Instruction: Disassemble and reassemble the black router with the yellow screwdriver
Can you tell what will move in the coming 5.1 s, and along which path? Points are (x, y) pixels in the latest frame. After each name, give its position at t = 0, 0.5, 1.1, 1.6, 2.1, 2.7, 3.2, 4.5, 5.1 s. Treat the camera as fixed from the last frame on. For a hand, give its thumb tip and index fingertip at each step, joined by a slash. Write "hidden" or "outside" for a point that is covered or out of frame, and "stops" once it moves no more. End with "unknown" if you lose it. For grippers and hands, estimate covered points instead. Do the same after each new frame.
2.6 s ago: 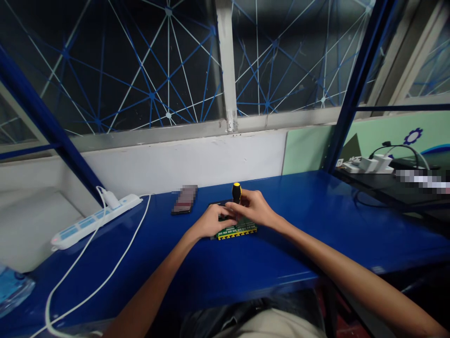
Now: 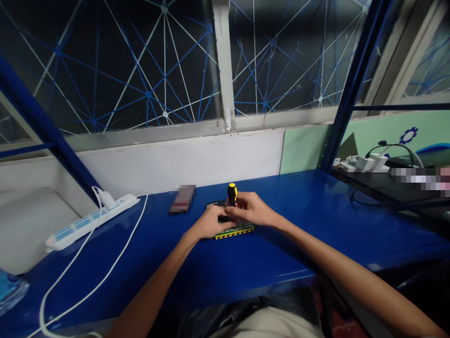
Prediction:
yellow and black screwdriver: (233, 197) (233, 197) (236, 198) (232, 199) (233, 197) (237, 199) (236, 198) (234, 195) (246, 179)
right hand: (229, 210)/(230, 211) (227, 211)/(233, 211) (227, 210)/(229, 211) (226, 211)/(230, 213) (227, 209)/(231, 211) (226, 208)/(230, 212) (227, 208)/(231, 211) (229, 202)/(233, 206) (240, 185)/(245, 190)

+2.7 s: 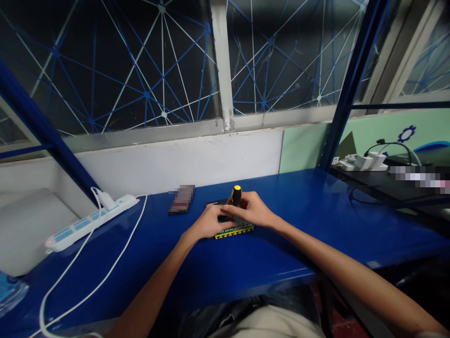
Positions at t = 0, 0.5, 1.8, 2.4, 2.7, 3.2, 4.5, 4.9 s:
yellow and black screwdriver: (236, 198) (235, 197) (233, 194) (245, 179) (267, 161) (260, 167) (215, 194) (212, 194)
left hand: (236, 224)/(236, 224) (236, 224)/(236, 228) (237, 221)/(235, 223) (236, 218)/(238, 217) (253, 210)/(257, 207) (249, 201)/(250, 196) (218, 215)/(221, 216) (216, 215)/(219, 216)
right hand: (225, 208)/(229, 211) (226, 208)/(230, 211) (228, 202)/(233, 205) (239, 185)/(244, 190) (260, 167)/(265, 174) (254, 172)/(259, 179) (210, 200)/(216, 204) (209, 203)/(219, 205)

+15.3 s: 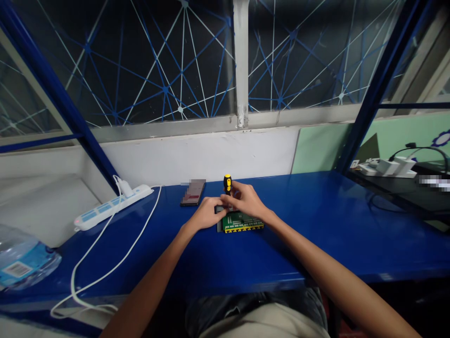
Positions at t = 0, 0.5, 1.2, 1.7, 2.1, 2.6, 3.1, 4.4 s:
yellow and black screwdriver: (228, 189) (228, 188) (228, 189) (226, 188) (228, 185) (238, 175) (276, 182) (270, 200)
left hand: (227, 210)/(231, 210) (228, 209)/(231, 209) (227, 209)/(231, 210) (231, 210)/(232, 209) (231, 213)/(234, 211) (231, 211)/(232, 213) (267, 210)/(264, 211) (249, 235)/(246, 213)
right hand: (223, 197)/(226, 194) (223, 197)/(227, 195) (224, 197)/(227, 195) (224, 196)/(228, 197) (225, 192)/(231, 195) (234, 182)/(239, 184) (273, 181)/(278, 187) (267, 188)/(279, 197)

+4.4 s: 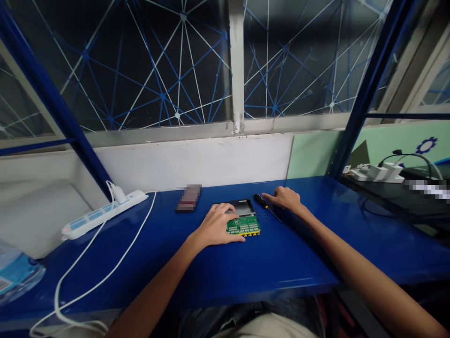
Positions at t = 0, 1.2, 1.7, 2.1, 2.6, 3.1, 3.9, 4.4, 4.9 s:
green circuit board with yellow ports: (240, 224) (235, 207) (236, 198) (237, 196) (238, 195) (236, 193) (236, 195) (234, 196) (233, 198)
left hand: (245, 242)/(242, 220) (235, 217)/(234, 199) (221, 205)/(220, 188) (224, 207)/(221, 190) (225, 206)/(223, 187) (223, 204)/(218, 182) (221, 197)/(219, 191) (219, 194)/(218, 210) (219, 194)/(217, 213)
right hand: (263, 194)/(275, 202) (241, 218)/(241, 198) (247, 208)/(247, 189) (247, 205)/(250, 186) (248, 204)/(251, 184) (246, 205)/(250, 185) (248, 196)/(248, 188) (253, 189)/(252, 199) (252, 189)/(255, 200)

